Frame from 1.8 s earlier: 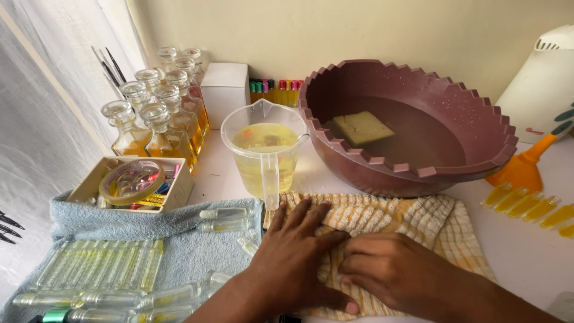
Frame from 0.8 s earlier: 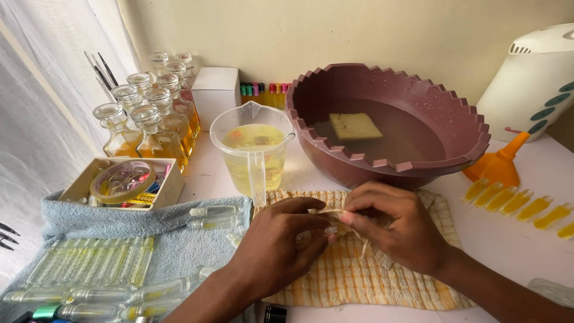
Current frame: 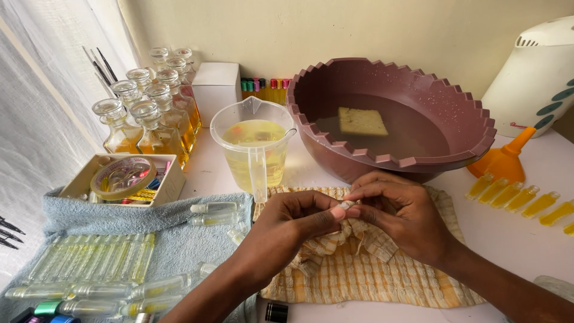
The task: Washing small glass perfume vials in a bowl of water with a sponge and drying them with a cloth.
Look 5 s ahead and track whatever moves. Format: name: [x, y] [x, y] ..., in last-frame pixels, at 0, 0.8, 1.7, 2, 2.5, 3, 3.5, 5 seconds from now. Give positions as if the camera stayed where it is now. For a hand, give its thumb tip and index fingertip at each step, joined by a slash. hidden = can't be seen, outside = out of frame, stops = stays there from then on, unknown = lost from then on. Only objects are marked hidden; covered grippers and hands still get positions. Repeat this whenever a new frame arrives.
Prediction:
small translucent roller-ball plug: [346, 205] [334, 214] [339, 221] [341, 223] [338, 219] [338, 215] stops
left hand: [347, 213]/[351, 222] [338, 216]/[335, 219] [337, 224]/[323, 235] [338, 223]/[334, 234] [334, 222]/[321, 238] [335, 217]/[324, 233] [335, 213]/[341, 226] [333, 216]/[334, 225]
right hand: [349, 214]/[346, 200] [346, 214]/[335, 209] [342, 227]/[343, 222] [341, 227]/[346, 226] [338, 231]/[340, 218] [338, 226]/[340, 220] [342, 216]/[338, 209] [340, 219]/[345, 213]

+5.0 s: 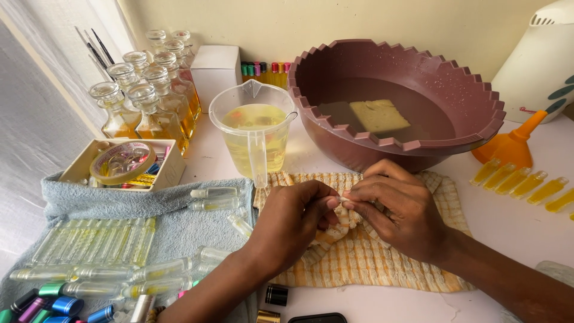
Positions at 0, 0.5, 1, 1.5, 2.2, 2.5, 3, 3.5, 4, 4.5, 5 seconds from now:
orange and white checked cloth: [359, 235] [359, 232] [356, 233] [360, 232] [362, 233] [363, 233] [361, 232] [362, 232] [357, 236] [358, 225] [363, 220]
left hand: [335, 201]/[337, 210] [336, 198]/[326, 214] [334, 205]/[325, 214] [319, 209]/[335, 196] [337, 201]/[327, 219] [319, 208]/[326, 209] [337, 202]/[330, 212] [331, 204]/[333, 205] [345, 203]/[335, 217] [315, 246]/[335, 250] [329, 283]/[328, 243]
right hand: [343, 204]/[348, 197] [343, 203]/[350, 205] [344, 205]/[352, 208] [343, 206]/[346, 201] [347, 203]/[352, 203] [346, 206]/[350, 201] [346, 206]/[354, 205] [342, 210]/[347, 204] [338, 215]/[336, 194] [340, 256]/[336, 254] [336, 254]/[337, 257]

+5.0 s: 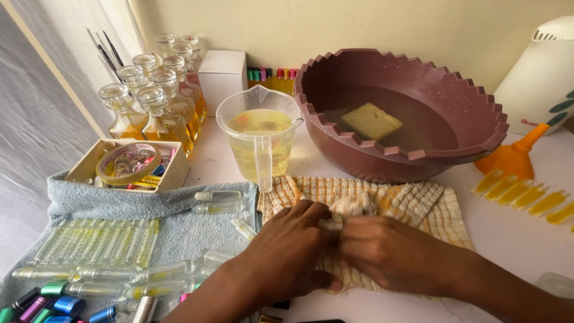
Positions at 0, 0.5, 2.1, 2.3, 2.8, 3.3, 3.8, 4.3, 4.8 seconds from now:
orange and white checked cloth: [368, 229] [368, 225] [373, 240] stops
small translucent roller-ball plug: hidden hidden [340, 218] [337, 214] [339, 217] [352, 212] [373, 276] [352, 216] [365, 201]
small glass vial of yellow perfume: [488, 183] [488, 183] [488, 183] [488, 183] [493, 183] [540, 180] [378, 240] [333, 195] [338, 195]
left hand: [333, 292]/[332, 251] [337, 297]/[338, 248] [345, 223]/[344, 229] [344, 221]/[337, 234] [346, 226]/[333, 237] [357, 219]/[349, 227] [379, 292]/[374, 281] [357, 226]/[364, 225] [357, 221]/[369, 220]
right hand: [341, 263]/[342, 266] [336, 268]/[337, 273] [539, 122]/[565, 69] [512, 156]/[540, 88] [479, 187]/[496, 120] [528, 169]/outside [375, 245]/[385, 133] [355, 234]/[349, 205] [363, 203]/[366, 199]

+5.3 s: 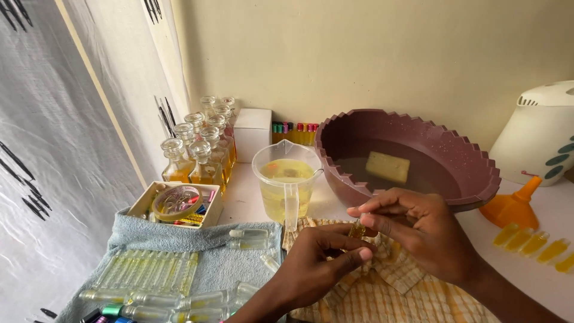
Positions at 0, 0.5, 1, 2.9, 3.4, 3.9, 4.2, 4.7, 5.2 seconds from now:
small glass vial of yellow perfume: [356, 232] [350, 235] [338, 245] hidden [474, 222] [484, 222] stops
left hand: [373, 252]/[380, 252] [346, 246]/[328, 245] [348, 222]/[333, 242] [387, 302]/[373, 258] [383, 303]/[366, 240] [379, 302]/[369, 254] [362, 267]/[361, 265] [359, 234]/[330, 258] [303, 156]/[302, 160]
right hand: [365, 224]/[361, 215] [367, 227]/[355, 215] [349, 249]/[347, 205] unknown

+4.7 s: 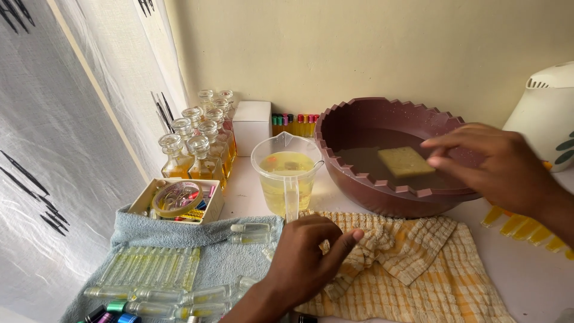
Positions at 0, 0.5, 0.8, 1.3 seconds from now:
left hand: [361, 232]/[331, 257] [301, 151]/[301, 155] [281, 169]/[281, 170] [284, 177]/[278, 179]
right hand: [436, 166]/[428, 140] [345, 187]/[345, 181] [334, 222]/[337, 222] [324, 240]/[324, 237]

